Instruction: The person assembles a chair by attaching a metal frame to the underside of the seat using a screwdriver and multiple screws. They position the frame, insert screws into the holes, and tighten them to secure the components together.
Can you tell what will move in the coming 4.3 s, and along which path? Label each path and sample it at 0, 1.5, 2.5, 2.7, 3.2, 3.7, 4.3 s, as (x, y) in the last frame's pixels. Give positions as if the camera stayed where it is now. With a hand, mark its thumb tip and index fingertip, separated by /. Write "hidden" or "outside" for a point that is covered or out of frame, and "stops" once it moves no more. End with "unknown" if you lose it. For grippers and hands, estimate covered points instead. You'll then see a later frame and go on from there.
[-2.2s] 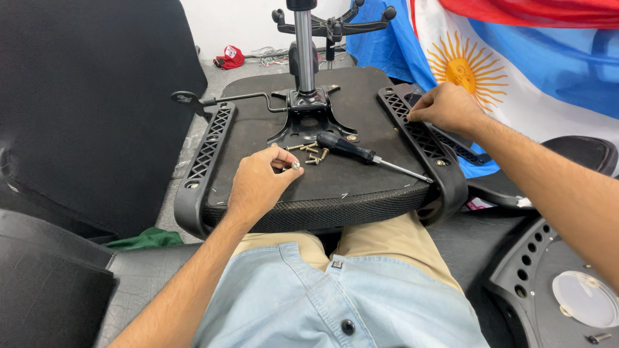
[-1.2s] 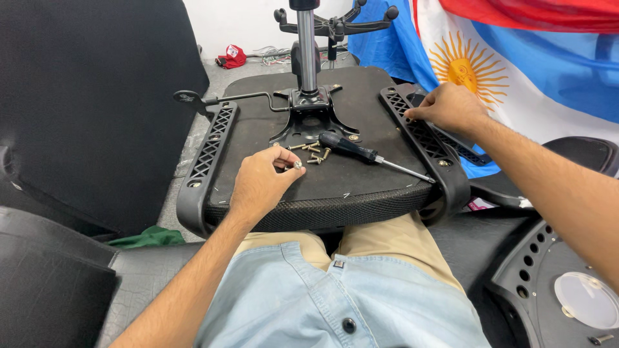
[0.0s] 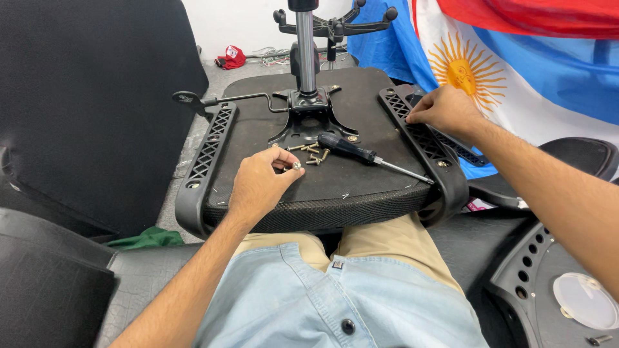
black-handled screwdriver: (372, 158) (372, 158) (372, 158) (372, 158) (372, 158) (372, 158) (406, 77)
brass-coloured screw: hidden (406, 118) (407, 120) (407, 121) (408, 121) (406, 115) (404, 105)
brass-coloured screw: (296, 166) (297, 165) (295, 165) (294, 155) (307, 137) (313, 132) (320, 134)
left hand: (300, 171)/(293, 167) (300, 170)/(294, 166) (301, 171)/(293, 166) (299, 163)/(292, 159) (312, 139)/(304, 137) (315, 134)/(311, 131) (318, 133)/(316, 128)
right hand: (408, 120)/(413, 116) (409, 117)/(419, 114) (412, 121)/(416, 116) (410, 123)/(412, 117) (410, 120)/(415, 117) (380, 121)/(388, 122) (402, 70)/(399, 75)

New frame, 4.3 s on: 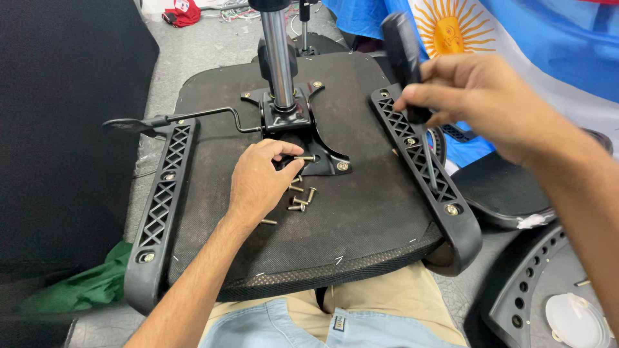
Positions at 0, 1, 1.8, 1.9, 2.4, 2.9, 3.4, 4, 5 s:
black-handled screwdriver: (417, 111) (459, 75) (456, 73) (455, 74) (453, 76) (451, 76) (443, 76) (451, 82) (437, 79)
left hand: (302, 163)/(300, 154) (423, 168)/(407, 137) (423, 169)/(406, 137) (422, 168)/(405, 137) (422, 168)/(404, 135) (422, 169)/(404, 136) (423, 169)/(399, 127) (422, 169)/(399, 128) (430, 169)/(405, 124)
right hand: (411, 97)/(405, 97) (465, 58)/(461, 50) (460, 57)/(461, 34) (459, 56)/(460, 35) (462, 56)/(460, 39) (454, 72)/(450, 55) (446, 77)/(440, 70) (457, 77)/(453, 67) (438, 83)/(431, 70)

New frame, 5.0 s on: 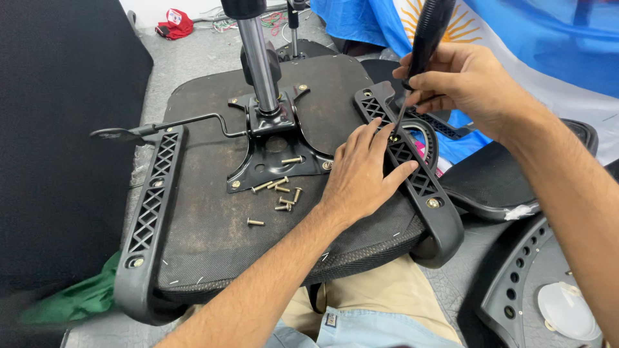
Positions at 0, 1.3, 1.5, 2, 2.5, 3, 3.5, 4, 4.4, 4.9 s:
black-handled screwdriver: (412, 77) (415, 61) (419, 65) (414, 64) (422, 66) (427, 65) (429, 63) (433, 65) (430, 65) (422, 63)
left hand: (412, 167)/(386, 123) (304, 197)/(282, 165) (303, 196)/(284, 165) (302, 194)/(285, 165) (301, 193)/(286, 165) (301, 192)/(286, 165) (299, 191)/(286, 166) (298, 190)/(285, 165) (299, 190)/(285, 165) (283, 183)/(278, 165)
right hand: (414, 82)/(407, 69) (407, 66)/(411, 62) (407, 70)/(412, 59) (406, 74)/(405, 59) (407, 72)/(416, 54) (409, 75)/(416, 59) (410, 75)/(419, 68) (413, 76)/(423, 63) (410, 79)/(417, 77) (412, 77)/(421, 70)

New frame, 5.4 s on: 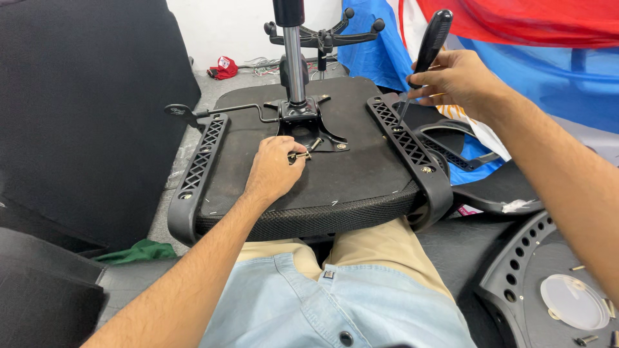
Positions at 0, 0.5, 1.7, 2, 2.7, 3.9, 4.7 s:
left hand: (303, 160)/(303, 154) (302, 160)/(302, 154) (302, 159)/(302, 155) (302, 159)/(302, 154) (302, 159)/(302, 154) (320, 169)/(320, 146) (323, 168)/(325, 160)

